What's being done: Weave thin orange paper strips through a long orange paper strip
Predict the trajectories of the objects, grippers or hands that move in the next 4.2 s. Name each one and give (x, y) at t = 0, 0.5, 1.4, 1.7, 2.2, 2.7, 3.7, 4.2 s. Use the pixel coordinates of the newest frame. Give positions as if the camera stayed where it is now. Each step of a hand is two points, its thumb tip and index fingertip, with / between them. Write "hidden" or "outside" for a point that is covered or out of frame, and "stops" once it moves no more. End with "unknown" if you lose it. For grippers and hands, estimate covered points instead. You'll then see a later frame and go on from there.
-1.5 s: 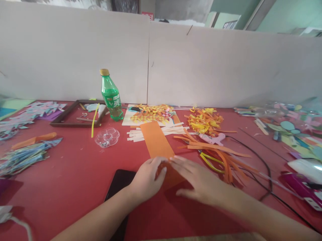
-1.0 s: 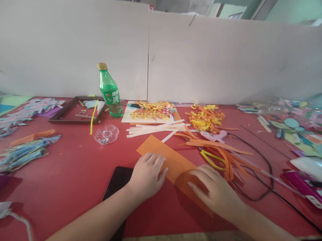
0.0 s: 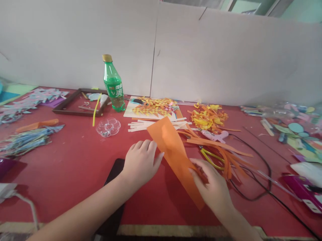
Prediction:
long wide orange paper strip: (175, 156) (180, 170) (176, 166) (177, 168) (177, 165) (179, 170) (172, 168) (175, 164)
left hand: (160, 154)/(154, 149) (154, 145)/(151, 134) (172, 177)/(170, 159) (171, 177)/(170, 161) (176, 189)/(169, 159) (175, 186)/(171, 161) (159, 167)/(163, 146) (163, 167)/(163, 153)
right hand: (194, 168)/(190, 162) (198, 182)/(194, 175) (180, 167)/(184, 156) (181, 168)/(182, 158) (187, 165)/(186, 162) (188, 163)/(186, 164) (179, 184)/(168, 165) (187, 200)/(183, 196)

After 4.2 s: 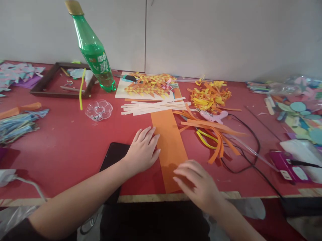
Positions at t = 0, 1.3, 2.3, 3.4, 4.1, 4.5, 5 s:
long wide orange paper strip: (170, 146) (170, 146) (170, 152) (166, 150) stops
left hand: (158, 148)/(158, 135) (158, 149)/(158, 136) (160, 154)/(159, 139) (161, 155)/(159, 135) (161, 155)/(159, 137) (164, 158)/(162, 137) (167, 170)/(162, 137)
right hand: (178, 177)/(175, 174) (202, 123)/(201, 120) (179, 155)/(175, 146) (173, 169)/(163, 155) (171, 182)/(163, 161) stops

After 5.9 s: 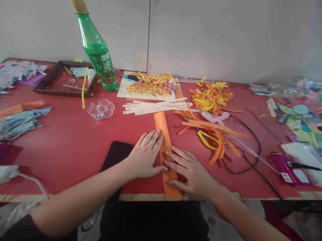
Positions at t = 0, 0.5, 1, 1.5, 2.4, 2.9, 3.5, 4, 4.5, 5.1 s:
right hand: (171, 181)/(163, 161) (171, 157)/(164, 144) (169, 148)/(163, 133) (165, 125)/(161, 116) (175, 165)/(170, 148) (180, 193)/(172, 164) (168, 144)/(168, 131) (166, 121)/(166, 111) (171, 149)/(166, 126) (176, 182)/(170, 150)

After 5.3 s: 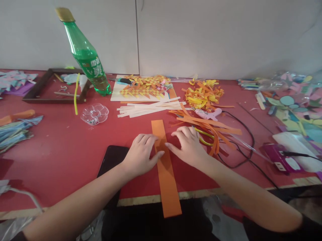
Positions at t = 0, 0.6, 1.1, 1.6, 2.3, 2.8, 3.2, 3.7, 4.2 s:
long wide orange paper strip: (165, 163) (178, 171) (172, 174) (170, 174) (170, 173) (167, 159) (164, 155) (151, 142) (148, 136)
left hand: (163, 152)/(159, 140) (157, 149)/(155, 133) (157, 138)/(156, 140) (160, 142)/(159, 142) (159, 139)/(157, 141) (142, 124)/(139, 127) (161, 140)/(159, 137) (146, 124)/(144, 127) (149, 126)/(149, 128)
right hand: (167, 144)/(172, 138) (161, 141)/(161, 139) (159, 142)/(162, 143) stops

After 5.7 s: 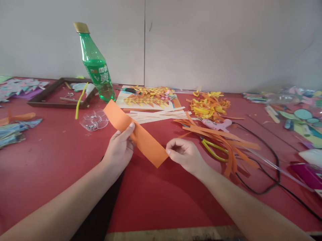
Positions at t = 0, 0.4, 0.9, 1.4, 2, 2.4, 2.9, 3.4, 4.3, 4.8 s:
long wide orange paper strip: (136, 133) (126, 129) (162, 169) (177, 169) (182, 194) (182, 198) (182, 199) (182, 201) (181, 197) (181, 204)
left hand: (136, 123)/(133, 123) (132, 122)/(130, 125) (168, 173)/(170, 172) (167, 157)/(172, 157) (166, 155)/(160, 153) (168, 160)/(163, 159) (167, 156)/(163, 161) (165, 154)/(162, 159) (164, 151)/(161, 156) (165, 160)/(164, 163)
right hand: (167, 152)/(169, 153) (171, 151)/(173, 153) (175, 141)/(166, 141) (175, 136)/(174, 136) (170, 146)/(170, 145) (166, 153)/(169, 153) (164, 156)/(167, 156) (164, 154)/(167, 156) (165, 150)/(168, 152) (165, 157)/(168, 159)

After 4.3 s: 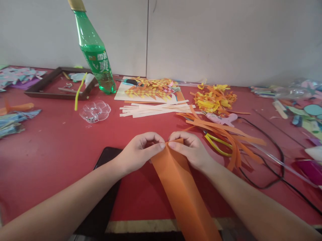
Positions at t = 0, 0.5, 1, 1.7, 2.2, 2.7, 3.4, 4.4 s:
long wide orange paper strip: (183, 190) (183, 197) (184, 197) (183, 196) (183, 193) (183, 190) (182, 183) (176, 177)
left hand: (167, 144)/(163, 149) (167, 153)/(166, 156) (166, 153)/(166, 157) (167, 151)/(165, 155) (166, 145)/(164, 151) (166, 141)/(163, 148) (166, 139)/(164, 143) (167, 140)/(169, 140)
right hand: (168, 143)/(170, 145) (167, 150)/(170, 153) (169, 151)/(171, 153) (169, 149)/(171, 151) (169, 147)/(171, 149) (171, 142)/(173, 145) (175, 133)/(176, 136) (174, 133)/(172, 129)

